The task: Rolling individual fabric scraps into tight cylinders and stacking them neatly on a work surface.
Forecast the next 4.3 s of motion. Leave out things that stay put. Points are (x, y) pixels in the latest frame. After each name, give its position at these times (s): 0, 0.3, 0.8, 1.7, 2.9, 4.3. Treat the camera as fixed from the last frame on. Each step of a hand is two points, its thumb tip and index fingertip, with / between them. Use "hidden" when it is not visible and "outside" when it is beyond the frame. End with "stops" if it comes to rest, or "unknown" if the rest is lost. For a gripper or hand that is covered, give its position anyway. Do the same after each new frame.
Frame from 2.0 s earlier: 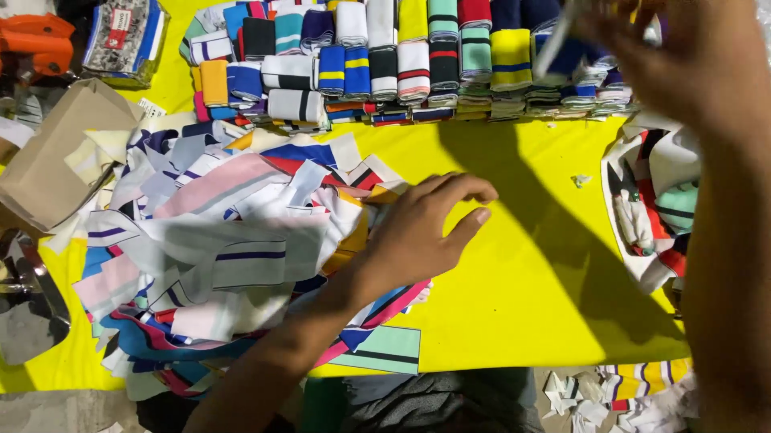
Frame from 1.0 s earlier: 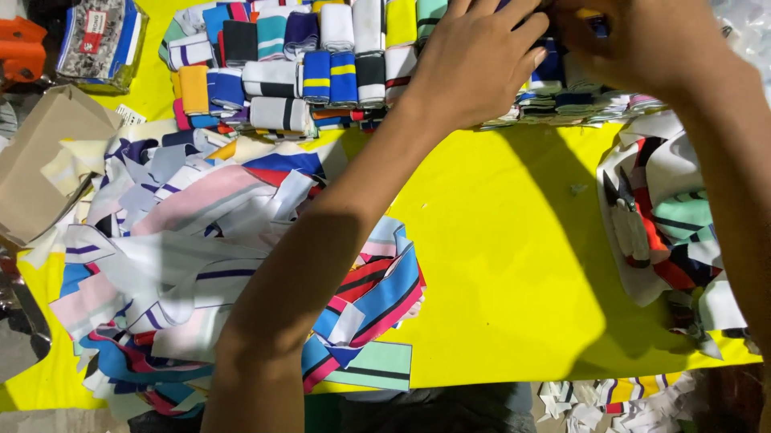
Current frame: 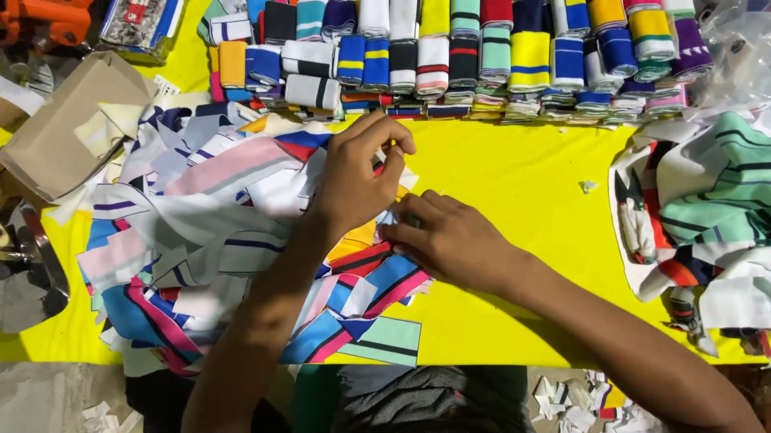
red fabric strip with black stripe and pale back: (361, 259) (373, 254) (464, 200) (471, 182) (484, 174) (476, 198)
left hand: (395, 148)/(411, 155) (395, 150)/(411, 155) (438, 213)/(441, 214) (430, 208)/(454, 182) (410, 170)/(395, 138) (460, 175)/(451, 128)
right hand: (396, 248)/(390, 238) (420, 245)/(416, 235) (528, 158)/(521, 156) (516, 174)/(524, 168) (534, 194)/(607, 236) (479, 172)/(473, 158)

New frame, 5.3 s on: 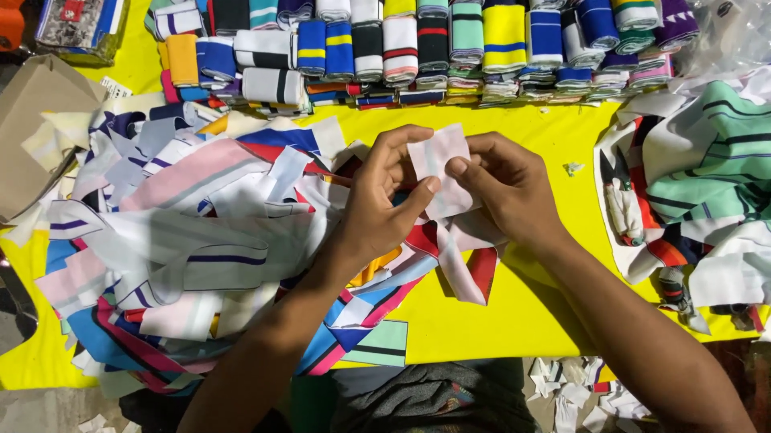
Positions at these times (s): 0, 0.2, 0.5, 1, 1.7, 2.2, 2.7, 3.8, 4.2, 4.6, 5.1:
left hand: (431, 182)/(423, 130) (427, 170)/(410, 118) (424, 172)/(403, 115) (414, 151)/(438, 136) (434, 170)/(437, 160) (430, 172)/(439, 166) (431, 170)/(440, 164) (436, 173)/(445, 171) (429, 169)/(435, 158) (427, 175)/(436, 160) (406, 169)/(435, 166)
right hand: (452, 163)/(445, 150) (446, 167)/(439, 155) (450, 167)/(446, 152) (469, 166)/(456, 157) (454, 168)/(445, 160) (457, 166)/(453, 166) (468, 162)/(456, 171) (454, 166)/(447, 156) (451, 174)/(445, 160) (462, 166)/(454, 153) (489, 176)/(459, 161)

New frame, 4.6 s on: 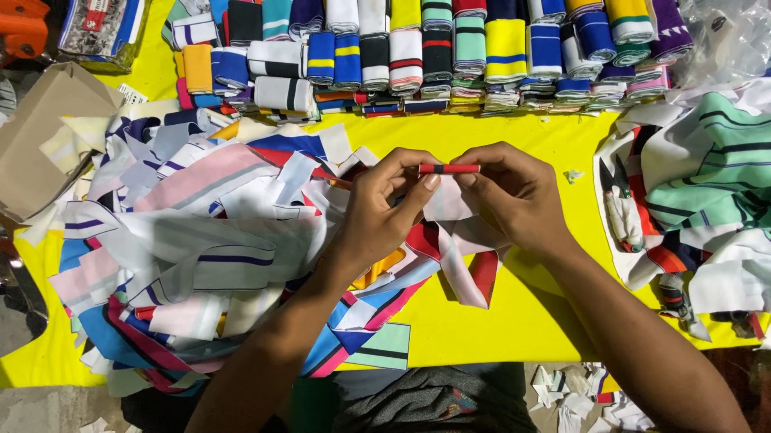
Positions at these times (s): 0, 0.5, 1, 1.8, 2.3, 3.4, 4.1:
left hand: (428, 180)/(438, 166) (408, 174)/(436, 171) (430, 174)/(436, 154) (435, 174)/(437, 165) (428, 174)/(432, 158) (433, 175)/(431, 161) (438, 186)/(441, 172)
right hand: (463, 172)/(455, 159) (489, 182)/(459, 167) (453, 186)/(447, 153) (461, 179)/(467, 170) (462, 171)/(460, 159) (458, 177)/(455, 157) (460, 188)/(461, 174)

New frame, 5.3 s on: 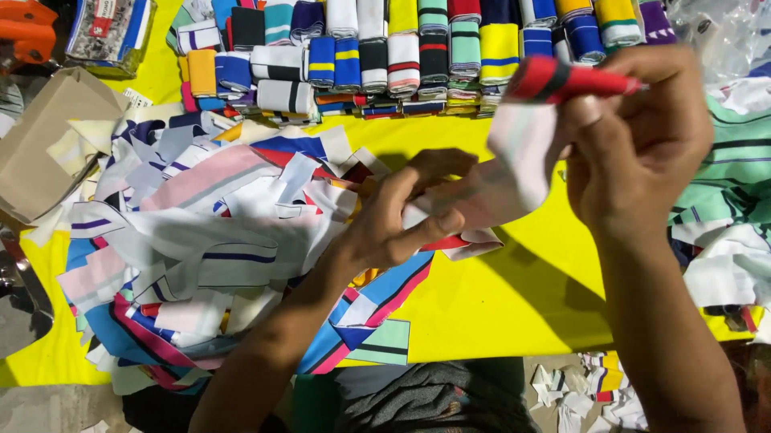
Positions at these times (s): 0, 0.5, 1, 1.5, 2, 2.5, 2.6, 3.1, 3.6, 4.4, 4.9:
red fabric strip with black stripe and pale back: (552, 91) (448, 163) (444, 173) (440, 171) (442, 172) (442, 178) (440, 176) (440, 169) stops
left hand: (456, 218)/(472, 160) (426, 170)/(432, 149) (431, 179)/(434, 159) (432, 176)/(432, 162) (427, 178)/(434, 163) (424, 175)/(430, 160) (430, 176)/(430, 146) (432, 171)/(437, 156) (430, 176)/(433, 162) (432, 177)/(430, 166) (430, 175)/(426, 161)
right hand: (583, 103)/(606, 93) (463, 168)/(460, 151) (467, 177)/(452, 163) (451, 181)/(445, 167) (454, 175)/(449, 160) (467, 185)/(451, 165) (468, 177)/(447, 161) (450, 177)/(444, 161) (450, 177)/(445, 161) (464, 175)/(445, 163) (448, 170)/(439, 156)

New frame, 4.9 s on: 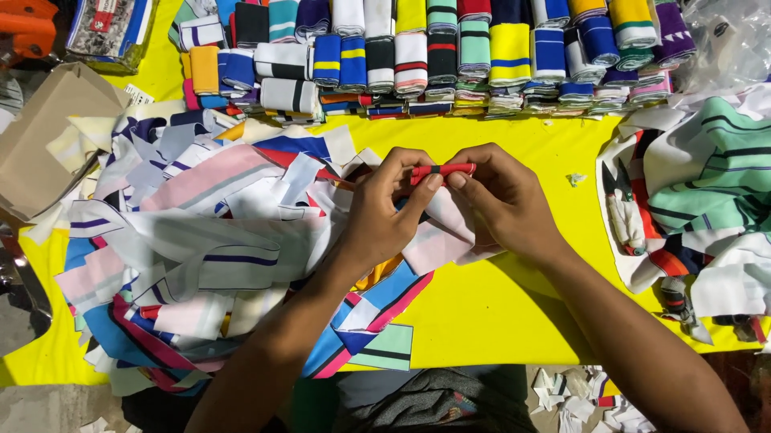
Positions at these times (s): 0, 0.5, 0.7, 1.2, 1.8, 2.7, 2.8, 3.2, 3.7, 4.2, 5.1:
left hand: (435, 182)/(431, 167) (429, 180)/(428, 165) (424, 185)/(424, 172) (427, 184)/(427, 169) (426, 184)/(437, 173) (450, 197)/(442, 161) (436, 189)/(430, 168) (434, 179)/(431, 171) (407, 166)/(431, 163) (437, 176)/(431, 168) (433, 177)/(435, 166)

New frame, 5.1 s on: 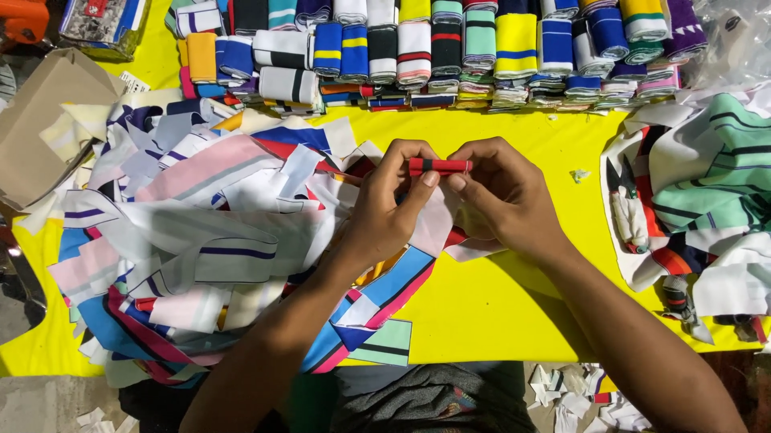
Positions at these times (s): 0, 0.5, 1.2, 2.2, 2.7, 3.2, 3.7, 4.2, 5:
left hand: (435, 171)/(438, 160) (406, 163)/(439, 160) (430, 173)/(432, 168) (425, 178)/(437, 167) (438, 178)/(439, 164) (435, 168)/(438, 162) (436, 166)/(441, 161) (435, 173)/(437, 164) (433, 181)/(438, 167)
right hand: (455, 182)/(451, 159) (468, 177)/(460, 164) (451, 174)/(442, 156) (463, 179)/(458, 161) (461, 179)/(455, 167) (456, 166)/(447, 161) (459, 166)/(444, 162) (466, 171)/(456, 166) (456, 177)/(453, 157)

